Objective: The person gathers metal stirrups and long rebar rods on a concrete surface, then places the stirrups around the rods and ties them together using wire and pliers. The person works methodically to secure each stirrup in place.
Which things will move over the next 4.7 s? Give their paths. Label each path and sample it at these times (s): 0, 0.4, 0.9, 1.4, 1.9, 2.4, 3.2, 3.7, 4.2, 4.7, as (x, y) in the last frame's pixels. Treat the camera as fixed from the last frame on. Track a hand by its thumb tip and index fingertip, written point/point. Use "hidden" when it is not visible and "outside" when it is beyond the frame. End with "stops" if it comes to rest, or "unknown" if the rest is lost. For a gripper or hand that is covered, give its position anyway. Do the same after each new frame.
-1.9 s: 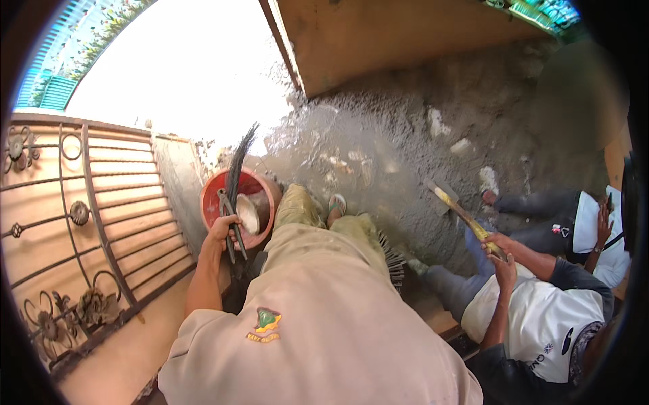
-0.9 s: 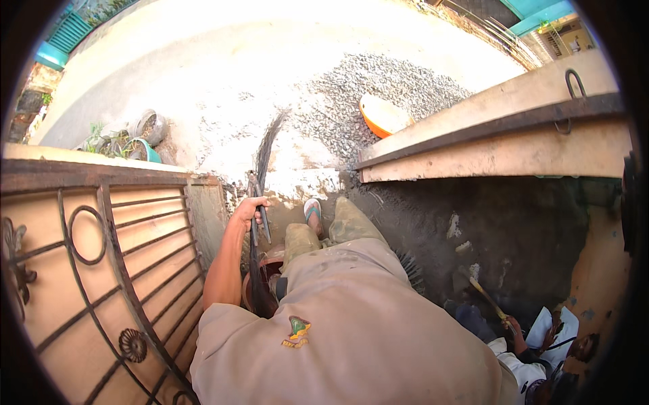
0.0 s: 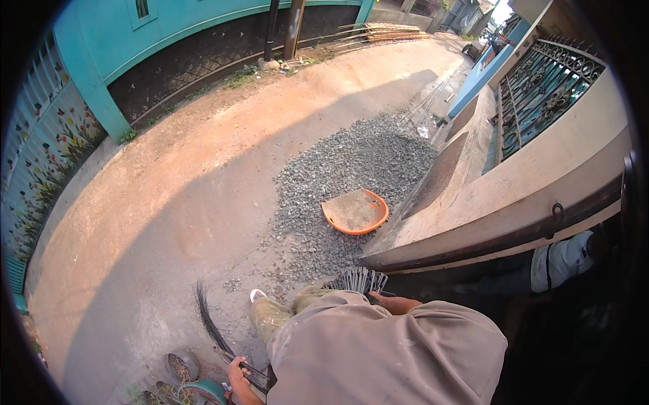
bundle of metal stirrups: (357, 283) (343, 278) (327, 261) (309, 241) (320, 199) (329, 167) (380, 149) (409, 140) (423, 130) (423, 130)
bundle of thin tie wire: (229, 352) (194, 284) (183, 185) (220, 129) (258, 87) (309, 69) (355, 60) (378, 54) (388, 67) (404, 77)
pliers with orange-banded handles: (241, 367) (188, 284) (182, 165) (222, 107) (266, 70) (320, 55) (367, 53) (390, 50) (401, 60) (412, 64)
left hand: (240, 358)/(241, 360) (191, 280)/(191, 282) (185, 167)/(184, 168) (224, 109)/(223, 110) (266, 72)/(265, 73) (322, 57)/(320, 57) (368, 55)/(366, 54) (390, 52)/(389, 51) (401, 62)/(400, 60) (413, 66)/(411, 66)
right hand: (366, 302)/(366, 299) (316, 275)/(319, 274) (247, 183)/(249, 185) (271, 141)/(274, 144) (295, 103)/(296, 107) (329, 119)/(329, 124) (389, 114)/(388, 118) (423, 110)/(423, 113) (425, 99)/(426, 102) (415, 74)/(415, 78)

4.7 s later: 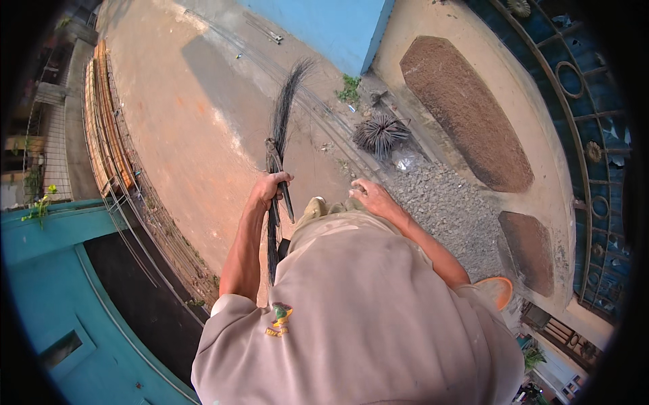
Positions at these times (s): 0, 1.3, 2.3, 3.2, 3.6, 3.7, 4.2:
bundle of metal stirrups: (381, 135) (381, 135) (381, 135) (375, 135) (370, 137) stops
bundle of thin tie wire: (275, 170) (293, 131) (270, 57) (305, 74) stops
pliers with orange-banded handles: (278, 177) (346, 110) (396, 219) (361, 184) (365, 189) (366, 191) (367, 185)
left hand: (289, 178)/(286, 182) (328, 110)/(322, 126) (270, 39)/(274, 27) (382, 164)/(389, 158) (361, 160)/(366, 161) (348, 149)/(354, 152) (361, 143)/(350, 138)
right hand: (351, 196)/(354, 187) (341, 119)/(334, 122) (393, 218)/(389, 223) (360, 187)/(356, 183) (364, 191)/(361, 187) (365, 192)/(363, 189) (361, 185)/(362, 184)

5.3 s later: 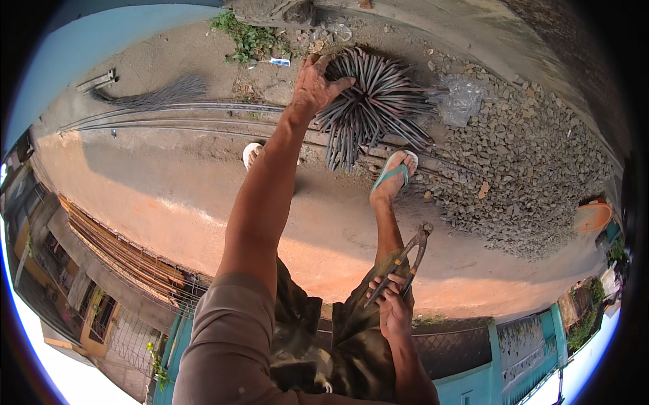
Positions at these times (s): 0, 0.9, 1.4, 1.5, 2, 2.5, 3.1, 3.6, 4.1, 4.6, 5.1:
bundle of metal stirrups: (370, 101) (349, 127) (337, 126) (336, 125) (329, 123) (343, 128) (453, 109) (444, 100) (454, 115) (454, 120) (458, 127)
pliers with orange-banded handles: (404, 261) (425, 131) (389, 143) (385, 146) (382, 144) (403, 144) (551, 191) (502, 148) (504, 162) (506, 165) (511, 167)
left hand: (352, 81)/(332, 55) (292, 169)/(307, 171) (300, 167)/(305, 157) (303, 167)/(306, 156) (311, 174)/(306, 156) (331, 159)/(323, 160) (443, 108)/(433, 53) (440, 108)/(421, 67) (444, 141)/(432, 104) (455, 159)/(442, 117) (466, 165)/(451, 123)
right hand: (391, 288)/(394, 274) (410, 146)/(411, 144) (379, 167)/(389, 155) (379, 170)/(389, 156) (380, 165)/(387, 152) (391, 174)/(400, 179) (533, 198)/(528, 200) (486, 153)/(490, 157) (493, 164)/(493, 162) (495, 167)/(494, 167) (500, 171)/(500, 167)

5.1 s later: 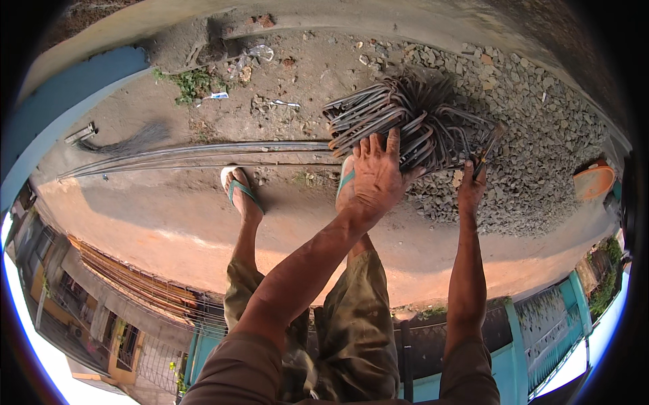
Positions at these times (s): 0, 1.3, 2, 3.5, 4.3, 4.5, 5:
bundle of metal stirrups: (404, 124) (388, 105) (385, 108) stops
pliers with orange-banded handles: (484, 154) (433, 115) (424, 135) (385, 152) (387, 149) (373, 148) (393, 146)
left hand: (415, 167)/(388, 124) (369, 115)/(346, 47) (353, 95)/(353, 59) (358, 102)/(355, 64) stops
right hand: (471, 162)/(472, 156) (399, 148)/(409, 143) (419, 170)/(419, 159) (380, 148)/(377, 146) (385, 144)/(380, 145) (369, 137)/(367, 141) (393, 150)/(389, 163)

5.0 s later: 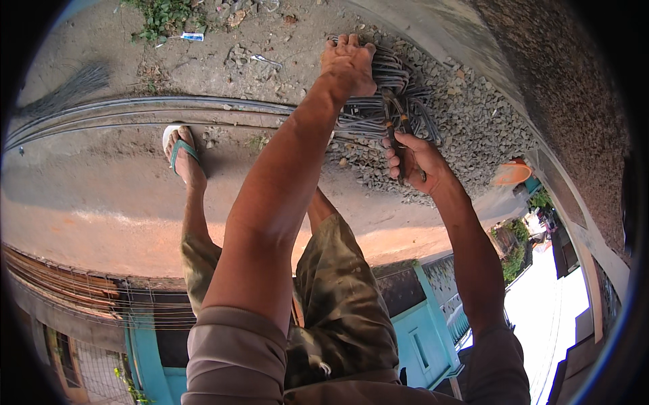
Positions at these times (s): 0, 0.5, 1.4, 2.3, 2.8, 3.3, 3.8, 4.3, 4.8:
pliers with orange-banded handles: (396, 130) (421, 127) (386, 136) (390, 128) (406, 133) (422, 133) (392, 150) (387, 145) (386, 146)
left hand: (365, 78)/(369, 48) (358, 78)/(364, 46) (360, 80)/(365, 44) (360, 83)/(363, 45) (358, 91)/(363, 54) (362, 95)/(371, 62) (354, 93)/(360, 54) stops
right hand: (396, 132)/(390, 142) (444, 147)/(450, 140) (392, 149)/(372, 142) (390, 127)/(374, 138) (402, 156)/(408, 162) (443, 147)/(442, 136) (395, 176)/(391, 154) (391, 156)/(382, 137) (391, 155)/(383, 139)

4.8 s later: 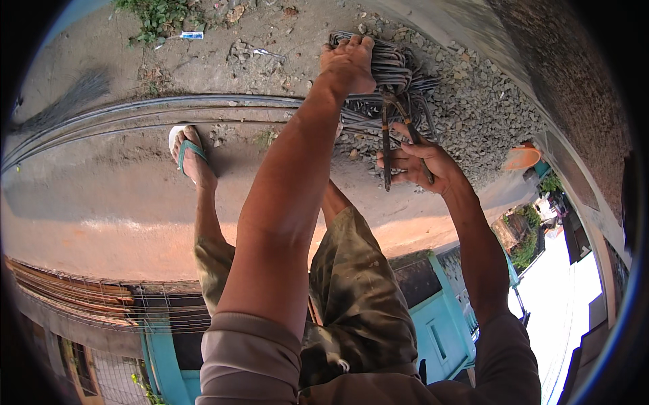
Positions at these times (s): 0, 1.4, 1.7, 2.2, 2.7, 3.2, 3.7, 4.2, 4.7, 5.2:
bundle of metal stirrups: (383, 85) (397, 90) (386, 84) (388, 83) (386, 82) (385, 84) (385, 84) (371, 82) (375, 81) (366, 65)
pliers with orange-banded handles: (399, 134) (436, 105) (420, 120) (414, 139) (403, 130) (397, 126) (407, 127) (433, 102) (426, 132) (412, 102)
left hand: (362, 77)/(366, 41) (369, 75)/(374, 42) (365, 75)/(367, 43) (367, 74)/(370, 42) (365, 78)/(369, 41) (365, 78)/(369, 43) (365, 76)/(369, 39) (350, 64)/(349, 35) (359, 70)/(350, 33) (371, 40)/(356, 9)
right hand: (405, 142)/(395, 127) (465, 112)/(458, 95) (437, 150)/(429, 124) (429, 163)/(424, 154) (415, 149)/(396, 133) (403, 125)/(390, 124) (405, 138)/(403, 143) (457, 124)/(452, 106) (409, 145)/(421, 132) (401, 99)/(422, 99)

